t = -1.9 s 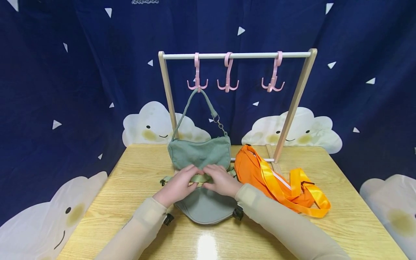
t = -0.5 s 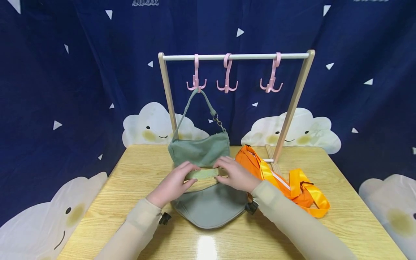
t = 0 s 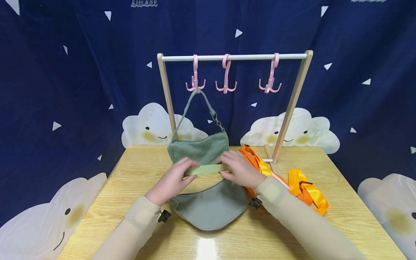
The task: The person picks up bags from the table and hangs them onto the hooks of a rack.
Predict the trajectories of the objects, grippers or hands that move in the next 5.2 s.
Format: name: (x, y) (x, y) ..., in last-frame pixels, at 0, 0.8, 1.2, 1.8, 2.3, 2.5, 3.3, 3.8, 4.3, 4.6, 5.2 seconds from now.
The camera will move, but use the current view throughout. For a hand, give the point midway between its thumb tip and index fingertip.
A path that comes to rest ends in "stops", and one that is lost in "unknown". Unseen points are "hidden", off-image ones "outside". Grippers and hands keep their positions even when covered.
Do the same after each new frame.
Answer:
grey-green crescent bag with light green strap: (209, 207) (210, 207) (211, 207) (212, 207) (212, 206) (212, 204) (216, 194) (215, 192) (213, 184) (213, 178) (215, 172)
left hand: (200, 171) (201, 162) (200, 155) (199, 146) (197, 139) (196, 136) (193, 130) (193, 125) (193, 118) (193, 113) (193, 103)
right hand: (219, 168) (225, 158) (226, 152) (228, 141) (229, 132) (230, 130) (237, 120) (238, 114) (238, 104) (238, 98) (237, 87)

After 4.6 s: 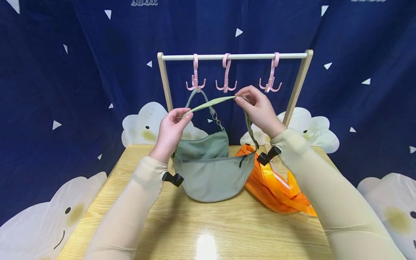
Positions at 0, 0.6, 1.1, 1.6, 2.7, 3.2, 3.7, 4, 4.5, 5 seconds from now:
left hand: (193, 112) (193, 103) (196, 99) (199, 99) (204, 103) (205, 105) (204, 108) (204, 109) (201, 112) (199, 122)
right hand: (238, 97) (237, 87) (236, 84) (236, 84) (234, 87) (234, 89) (235, 92) (235, 93) (235, 98) (237, 109)

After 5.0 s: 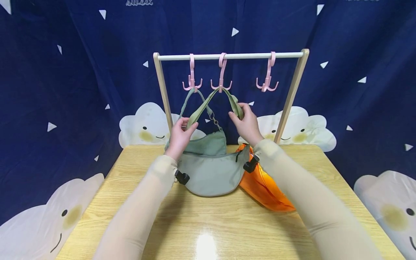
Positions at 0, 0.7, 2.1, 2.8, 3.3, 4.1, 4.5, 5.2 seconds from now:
left hand: (196, 122) (190, 131) (187, 139) (190, 154) (204, 173) (214, 196) (217, 201) (220, 204)
right hand: (235, 109) (240, 122) (244, 133) (260, 147) (261, 159) (268, 175) (272, 183) (275, 189)

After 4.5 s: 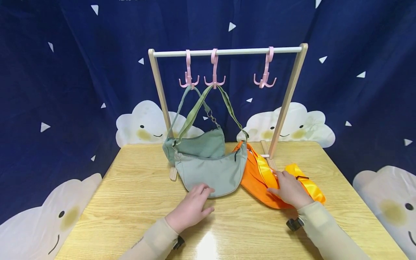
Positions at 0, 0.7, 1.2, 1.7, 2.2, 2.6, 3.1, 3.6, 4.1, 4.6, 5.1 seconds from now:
orange waist bag: (268, 183) (268, 183) (268, 183) (268, 183) (268, 183) (269, 183) (270, 185) (271, 186) (270, 187) (268, 190) (266, 194)
left hand: (216, 199) (219, 202) (219, 203) (219, 203) (219, 204) (220, 203) (220, 195) (226, 184) (232, 171) (240, 166) (249, 167)
right hand: (271, 181) (274, 187) (274, 183) (274, 189) (274, 183) (273, 175) (273, 165) (273, 156) (266, 154) (255, 165) (250, 174)

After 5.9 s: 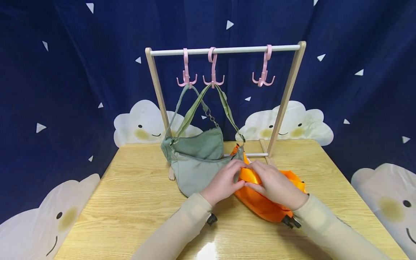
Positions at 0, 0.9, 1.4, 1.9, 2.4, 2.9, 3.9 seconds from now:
left hand: (249, 174) (249, 163) (249, 154) (247, 146) (246, 140) (246, 130) (250, 113)
right hand: (247, 177) (259, 168) (264, 158) (267, 153) (271, 144) (277, 131) (284, 102)

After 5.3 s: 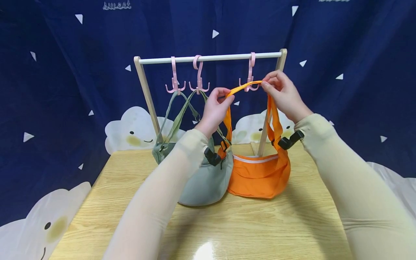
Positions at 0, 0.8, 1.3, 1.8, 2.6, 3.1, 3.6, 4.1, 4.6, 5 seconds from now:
left hand: (234, 95) (234, 93) (234, 93) (234, 95) (235, 98) (235, 100) (235, 102) (237, 107) (238, 117) (238, 124)
right hand: (263, 82) (258, 80) (254, 81) (253, 83) (253, 86) (252, 88) (251, 90) (253, 96) (254, 109) (254, 117)

